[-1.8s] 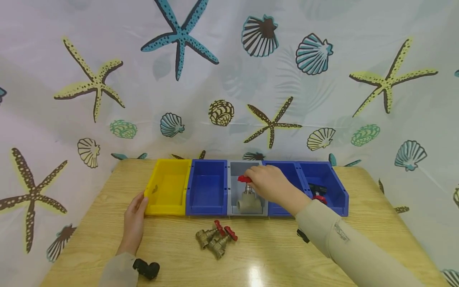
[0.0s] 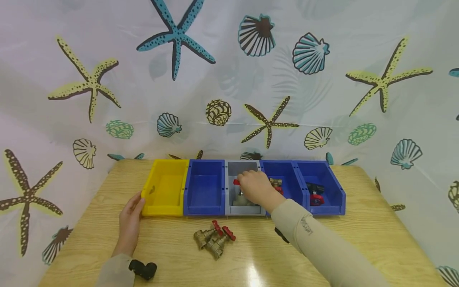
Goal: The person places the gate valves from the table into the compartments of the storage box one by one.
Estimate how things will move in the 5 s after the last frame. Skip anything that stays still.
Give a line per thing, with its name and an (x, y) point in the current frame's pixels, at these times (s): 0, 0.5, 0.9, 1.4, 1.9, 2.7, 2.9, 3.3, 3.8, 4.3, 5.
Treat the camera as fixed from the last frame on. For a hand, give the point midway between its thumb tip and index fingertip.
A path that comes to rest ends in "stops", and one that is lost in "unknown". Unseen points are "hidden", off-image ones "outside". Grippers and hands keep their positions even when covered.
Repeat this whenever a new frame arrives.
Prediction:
right hand: (243, 183) (241, 183) (239, 183) (239, 183) (243, 186) (260, 192) (267, 194) (278, 196) (290, 197) (304, 194) (323, 189)

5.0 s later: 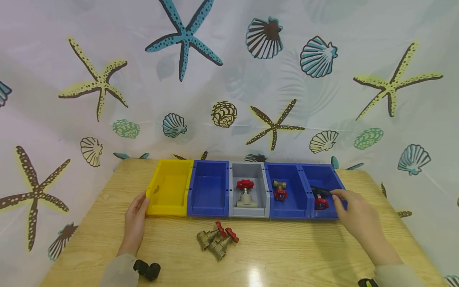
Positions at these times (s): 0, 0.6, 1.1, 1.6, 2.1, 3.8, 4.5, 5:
left hand: (152, 190) (152, 190) (152, 190) (152, 190) (152, 190) (151, 193) (151, 194) (168, 202)
right hand: (328, 193) (344, 191) (349, 192) (348, 191) (345, 197) (344, 195) unknown

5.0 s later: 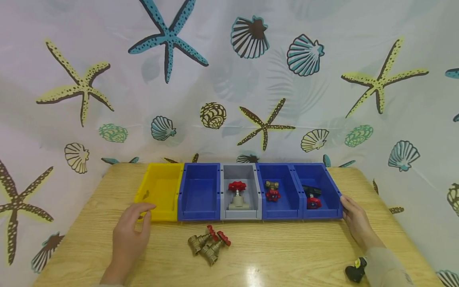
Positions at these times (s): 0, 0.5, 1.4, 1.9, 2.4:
left hand: (157, 207) (193, 225) (205, 240) (208, 238) (208, 234)

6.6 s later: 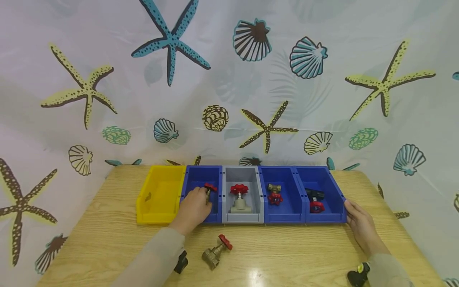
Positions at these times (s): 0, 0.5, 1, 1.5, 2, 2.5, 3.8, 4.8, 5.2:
left hand: (211, 197) (212, 197) (210, 198) (211, 198) (211, 196) (212, 203) (216, 240) (222, 250) (221, 251)

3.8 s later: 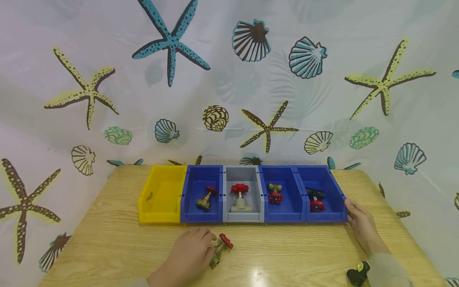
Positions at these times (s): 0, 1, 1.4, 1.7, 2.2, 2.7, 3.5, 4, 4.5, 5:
brass gate valve with red handwheel: (219, 250) (220, 249) (220, 249) (220, 249) (218, 253) (208, 256) (190, 246) (178, 239) (173, 225) (168, 214)
left hand: (216, 239) (222, 249) (222, 250) (221, 250) (218, 254) (211, 257) (196, 246) (186, 236) (179, 225) (175, 214)

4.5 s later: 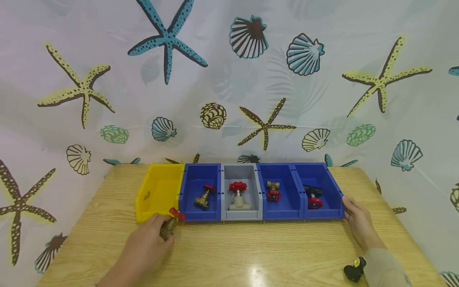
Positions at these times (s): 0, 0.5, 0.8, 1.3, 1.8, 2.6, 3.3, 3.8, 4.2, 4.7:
brass gate valve with red handwheel: (171, 224) (166, 213) (165, 205) (164, 199) (165, 194) stops
left hand: (177, 224) (173, 213) (171, 206) (170, 198) (171, 194) (174, 192) (172, 202) (172, 202) (172, 201) (172, 196)

